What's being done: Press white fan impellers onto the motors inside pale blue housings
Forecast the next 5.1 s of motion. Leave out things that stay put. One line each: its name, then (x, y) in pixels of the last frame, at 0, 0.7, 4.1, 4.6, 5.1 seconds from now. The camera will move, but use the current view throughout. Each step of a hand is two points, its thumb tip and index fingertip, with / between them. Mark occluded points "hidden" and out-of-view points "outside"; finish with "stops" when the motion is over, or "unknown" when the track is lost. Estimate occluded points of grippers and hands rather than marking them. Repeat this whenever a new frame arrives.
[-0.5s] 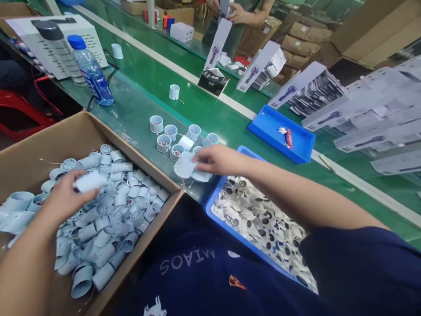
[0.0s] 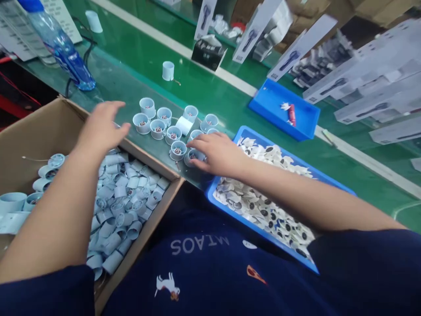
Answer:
bunch of pale blue housings: hidden hidden (125, 181) (133, 200) (120, 199)
left hand: (129, 124)/(120, 108) (117, 206)/(116, 201) (129, 191)/(128, 183) (136, 202)/(134, 194) (124, 197)/(119, 194)
right hand: (191, 161)/(185, 148) (148, 198)/(149, 194) (156, 186)/(155, 188) (153, 187)/(149, 187) (155, 182)/(151, 185)

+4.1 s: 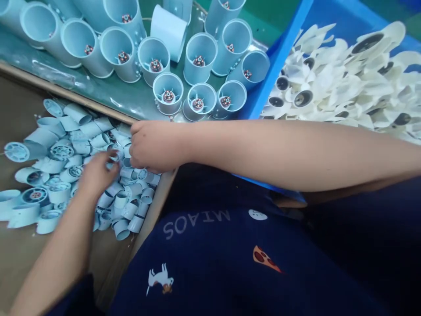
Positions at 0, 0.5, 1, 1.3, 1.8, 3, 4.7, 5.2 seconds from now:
bunch of pale blue housings: (116, 156) (136, 171) (122, 174) (129, 201) (127, 192) (61, 191) hidden outside
left hand: (125, 166)/(120, 157) (139, 172)/(134, 165) (124, 172)/(119, 169) (134, 197)/(131, 194) (135, 196)/(132, 191) (80, 183)/(73, 181) unknown
right hand: (147, 161)/(147, 163) (142, 164)/(139, 163) (142, 158)/(140, 161) (140, 157)/(139, 161) (140, 158)/(138, 162) (139, 158)/(138, 164) (133, 160)/(138, 167) (139, 159)/(142, 166)

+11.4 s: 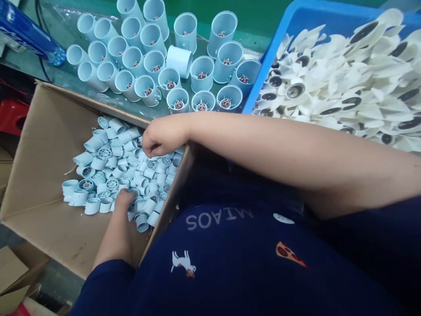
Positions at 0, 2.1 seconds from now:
left hand: (136, 195)/(130, 192) (152, 160)/(150, 155)

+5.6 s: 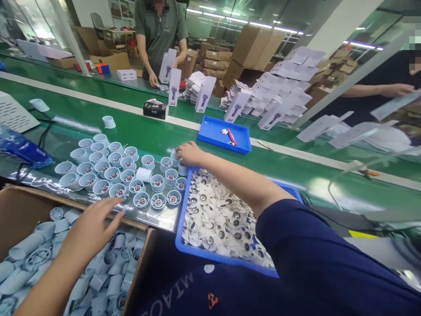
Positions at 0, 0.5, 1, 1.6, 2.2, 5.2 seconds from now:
pale blue motor housing: (176, 158) (175, 161) (163, 166) stops
pale blue motor housing: (184, 167) (184, 169) (177, 161) stops
left hand: (121, 210)/(123, 200) (144, 174)/(143, 161) (88, 213)/(87, 210) (111, 252)/(106, 245) (108, 259)/(107, 248) (58, 234)/(51, 232)
right hand: (184, 161)/(177, 160) (181, 177)/(176, 174) (157, 225)/(154, 224) (153, 246)/(152, 245) (152, 241)/(155, 242) (151, 234)/(154, 237)

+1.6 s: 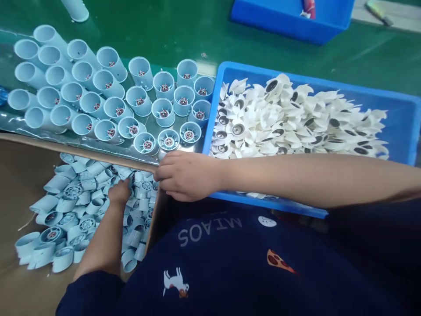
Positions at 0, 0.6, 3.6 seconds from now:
left hand: (133, 187)/(128, 182) (133, 192)/(129, 185) (74, 181)/(67, 179)
right hand: (166, 192)/(165, 189) (164, 187)/(168, 186) (161, 181)/(166, 182)

